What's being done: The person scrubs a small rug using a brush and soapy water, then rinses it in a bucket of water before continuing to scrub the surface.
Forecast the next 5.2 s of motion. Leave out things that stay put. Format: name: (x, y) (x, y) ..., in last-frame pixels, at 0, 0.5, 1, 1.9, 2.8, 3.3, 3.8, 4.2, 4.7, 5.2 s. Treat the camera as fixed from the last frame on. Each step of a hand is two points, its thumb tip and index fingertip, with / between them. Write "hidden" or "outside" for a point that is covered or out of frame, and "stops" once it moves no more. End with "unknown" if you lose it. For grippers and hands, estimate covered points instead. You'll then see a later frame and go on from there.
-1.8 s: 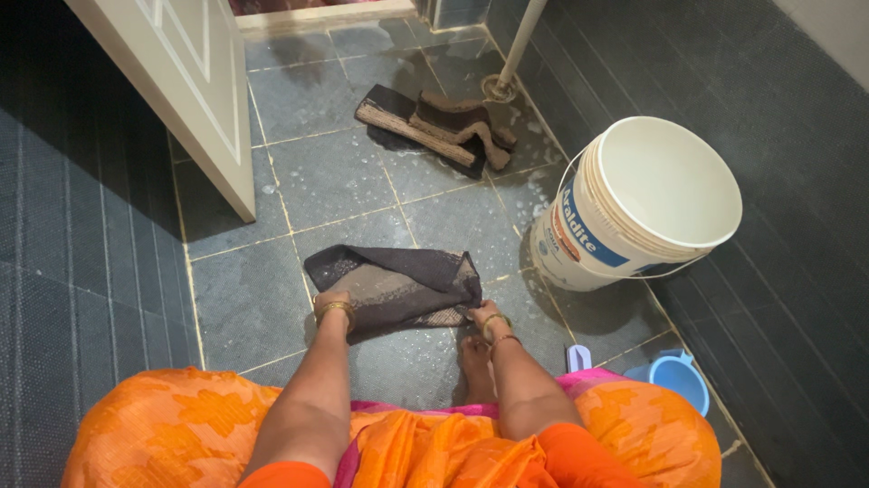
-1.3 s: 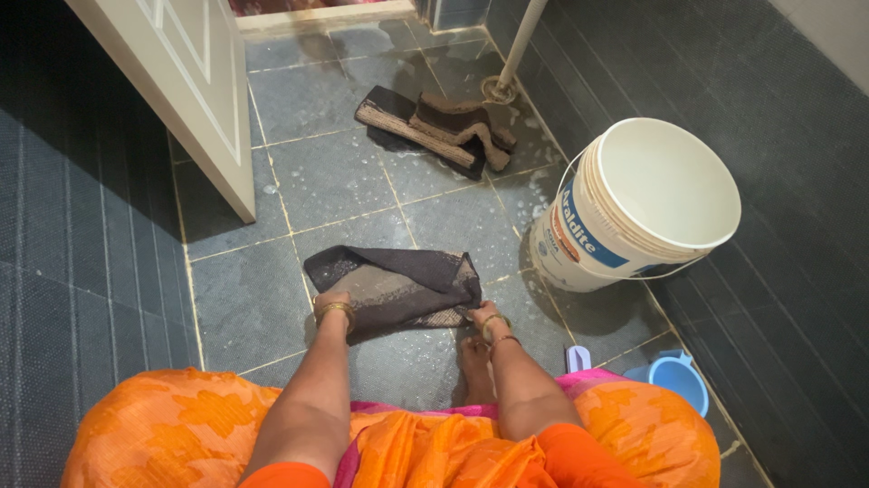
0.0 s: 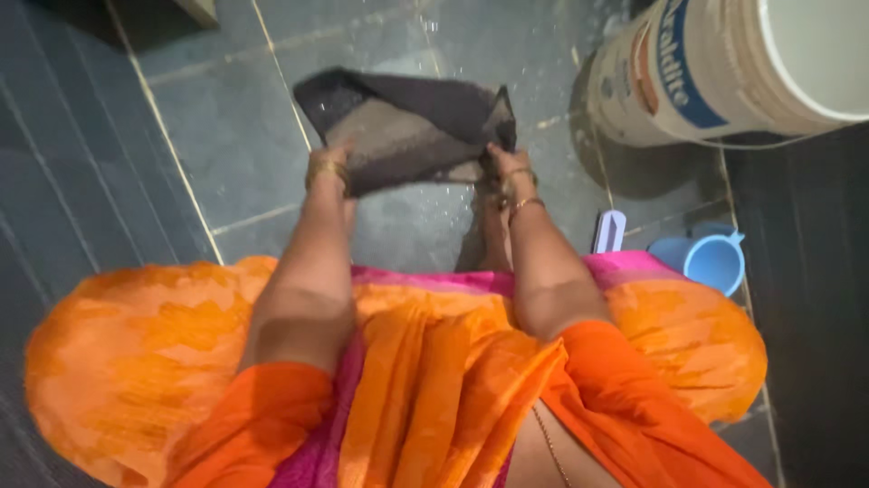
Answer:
dark and beige striped rug: (405, 129) (409, 127) (382, 105) (399, 113) (417, 129) (423, 125) (424, 129) (412, 129) (422, 216) (408, 118)
lavender scrub brush: (610, 233) (610, 233) (610, 233) (610, 233) (610, 233) (610, 233) (610, 233) (610, 233) (580, 326) (432, 124)
left hand: (352, 142)/(344, 153) (357, 123)/(347, 134) (349, 135)/(345, 143) (311, 146)/(318, 158) (316, 187)/(294, 208) (311, 188)/(310, 195) (311, 187)/(312, 193) (317, 200)/(315, 210) (297, 277)/(289, 283) (301, 194)/(284, 196)
right hand: (489, 145)/(503, 156) (512, 118)/(513, 118) (479, 119)/(501, 108) (513, 113)/(524, 119) (517, 153)/(543, 169) (473, 137)/(493, 117) (526, 70)/(527, 63) (606, 246)/(609, 214) (576, 284)/(586, 249) (463, 164)/(446, 118)

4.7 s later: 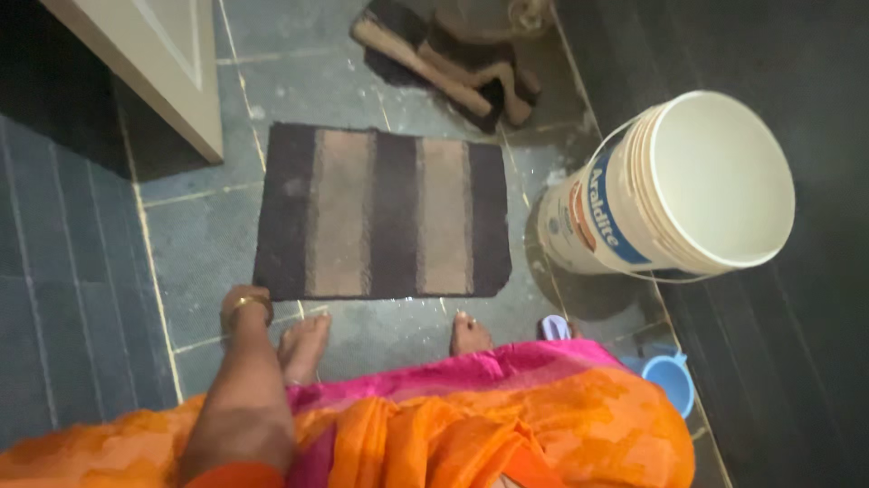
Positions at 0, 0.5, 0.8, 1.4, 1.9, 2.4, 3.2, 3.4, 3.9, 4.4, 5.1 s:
dark and beige striped rug: (386, 213) (358, 109) (367, 109) (372, 117) (372, 112) (369, 124) (367, 114) (371, 106) (375, 116) stops
lavender scrub brush: (555, 329) (393, 138) (258, 163) (379, 109) (305, 155) (443, 134) (445, 127) (445, 127) (445, 119) (267, 168) (260, 128)
left hand: (256, 296)/(249, 303) (246, 209)/(227, 212) (251, 209)/(239, 216) (239, 213)/(236, 213) (235, 211)/(237, 212) (254, 221)/(240, 220) (241, 211)/(239, 214) (259, 213)/(251, 222) (271, 212)/(242, 223) (268, 206)/(273, 207) (268, 205)/(270, 205)
right hand: (549, 279)/(558, 240) (424, 168)/(401, 116) (291, 196)/(264, 148) (374, 138)/(396, 104) (319, 187)/(323, 163) (444, 147)/(467, 130) (534, 158)/(534, 161) (519, 155)/(527, 150) (428, 147)/(458, 110) (289, 185)/(265, 156) (290, 144)/(264, 118)

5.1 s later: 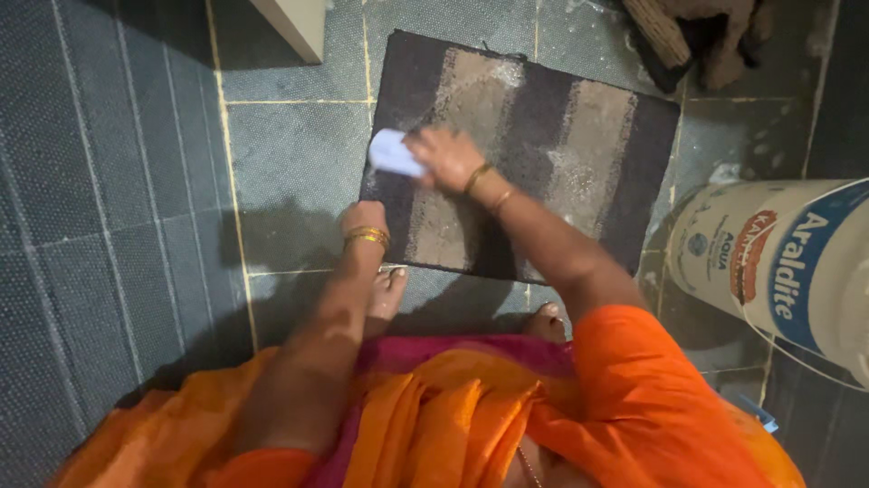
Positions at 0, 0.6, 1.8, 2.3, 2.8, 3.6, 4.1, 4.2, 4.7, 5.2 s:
dark and beige striped rug: (520, 165) (519, 165) (519, 176) (524, 178) (529, 180) (530, 173) (523, 168) (525, 177) (527, 203) (530, 207)
lavender scrub brush: (401, 155) (387, 148) (491, 44) (425, 121) (466, 110) (407, 84) (560, 79) (525, 84) (405, 242) (436, 241)
left hand: (372, 220)/(373, 218) (374, 221)/(376, 218) (384, 218)/(383, 215) (383, 223)/(382, 219) (406, 243)/(421, 144) (404, 236)/(412, 146) (402, 220)/(413, 138) (397, 190)/(414, 130) (368, 245)/(406, 159) (390, 258)/(398, 178)
right hand: (424, 179)/(408, 143) (409, 173)/(382, 148) (480, 74)/(503, 34) (432, 145)/(434, 111) (460, 142)/(482, 100) (407, 120)/(426, 86) (540, 107)/(580, 77) (512, 114)/(544, 81) (394, 266)/(421, 241) (427, 268)/(448, 251)

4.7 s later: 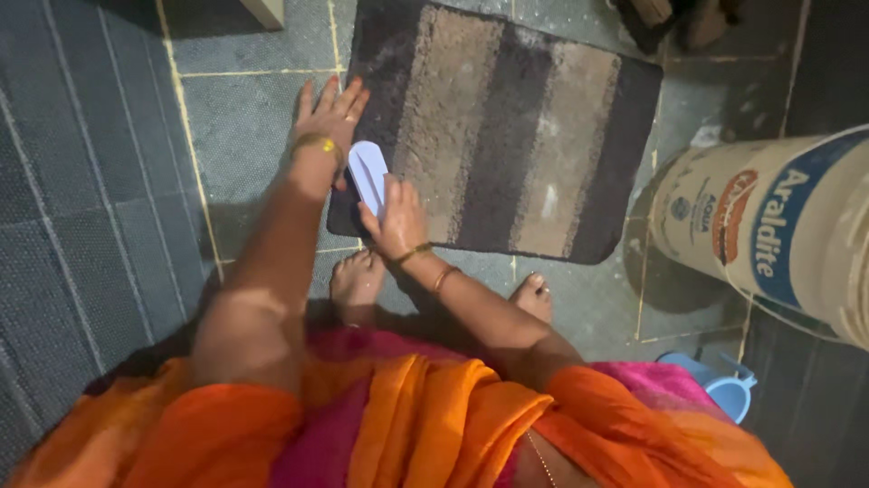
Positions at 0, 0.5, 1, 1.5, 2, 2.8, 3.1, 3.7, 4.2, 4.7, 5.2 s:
lavender scrub brush: (371, 178) (404, 179) (440, 178) (636, 231) (423, 172) (443, 138) (646, 191) (546, 115) (412, 122) (636, 114) (518, 54)
left hand: (333, 187)/(366, 91) (358, 202)/(360, 114) (338, 179)/(365, 108) (360, 202)/(357, 112) (354, 204)/(355, 116) (352, 204)/(354, 116) (348, 195)/(354, 117) (343, 161)/(361, 113) (346, 152)/(362, 111) (349, 162)/(360, 113) (364, 163)/(393, 123)
right hand: (362, 205)/(387, 177) (398, 210)/(418, 190) (427, 207)/(455, 190) (609, 235)/(652, 239) (418, 203)/(437, 184) (447, 177)/(464, 153) (621, 201)/(668, 197) (529, 148)/(556, 135) (421, 154)/(446, 113) (609, 129)/(655, 119) (511, 87)/(530, 70)

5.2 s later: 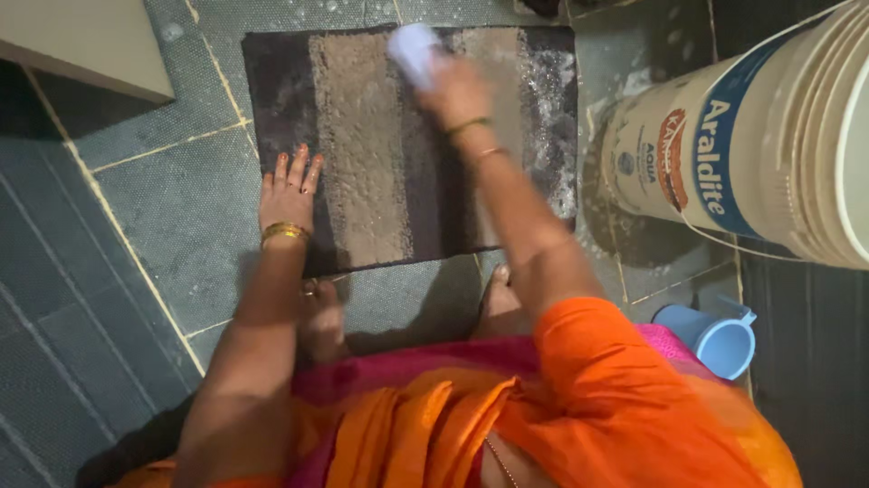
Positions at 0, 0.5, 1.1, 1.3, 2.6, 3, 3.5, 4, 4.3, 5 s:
dark and beige striped rug: (418, 142) (420, 140) (415, 139) (421, 142) (420, 140) (421, 141) (412, 136) (405, 122) stops
lavender scrub brush: (418, 57) (392, 63) (587, 45) (499, 41) (402, 137) (603, 147) (535, 157) (483, 167) (579, 205) (567, 190)
left hand: (303, 198)/(318, 153) (300, 190)/(320, 148) (296, 192)/(320, 149) (297, 192)/(319, 150) (300, 186)/(319, 149) (300, 198)/(324, 153) (298, 195)/(315, 147) (310, 200)/(312, 136) (326, 244)/(310, 148) (320, 247)/(308, 150)
right hand: (421, 90)/(435, 69) (396, 99)/(413, 65) (564, 74)/(602, 45) (497, 71)/(523, 35) (402, 172)/(414, 135) (575, 155)/(614, 140) (515, 181)/(548, 164) (473, 195)/(504, 174) (555, 215)/(591, 200) (543, 205)/(575, 195)

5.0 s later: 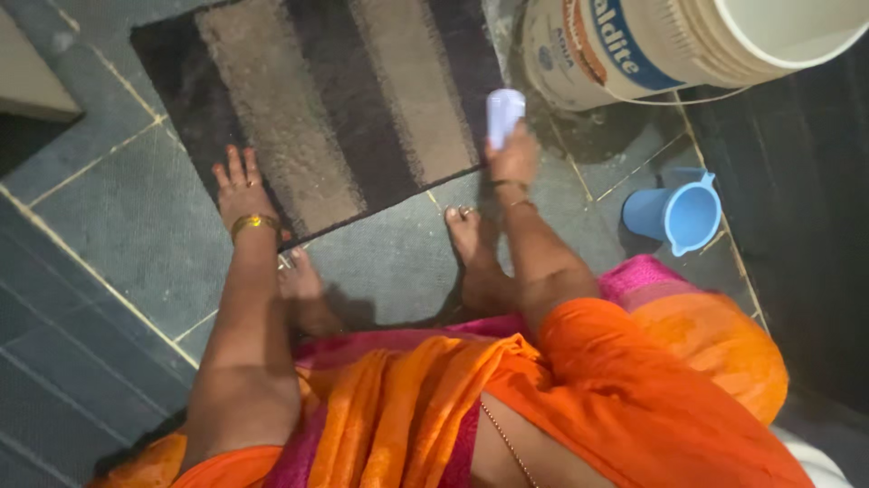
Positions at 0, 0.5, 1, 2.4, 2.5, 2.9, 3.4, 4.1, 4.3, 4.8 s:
dark and beige striped rug: (326, 102) (348, 108) (343, 105) (344, 118) (340, 113) (339, 116) (338, 103) (357, 111) (359, 115) (357, 126)
lavender scrub brush: (504, 119) (333, 185) (432, 117) (252, 208) (249, 200) (187, 107) (196, 46) (205, 71) (238, 99) (286, 128)
left hand: (285, 240)/(243, 150) (276, 235)/(251, 151) (251, 199)/(242, 159) (228, 220)/(219, 213) (226, 217)/(220, 213) (239, 206)/(234, 193) (249, 203)/(249, 188) (259, 194)/(258, 181) (261, 194)/(256, 185) (274, 234)/(252, 201)
right hand: (486, 140)/(513, 121) (349, 212)/(348, 181) (422, 137)/(450, 117) (280, 211)/(233, 203) (281, 201)/(238, 198) (229, 125)/(191, 90) (228, 71)/(190, 27) (226, 103)/(210, 54) (256, 129)/(247, 82) (292, 155)/(299, 113)

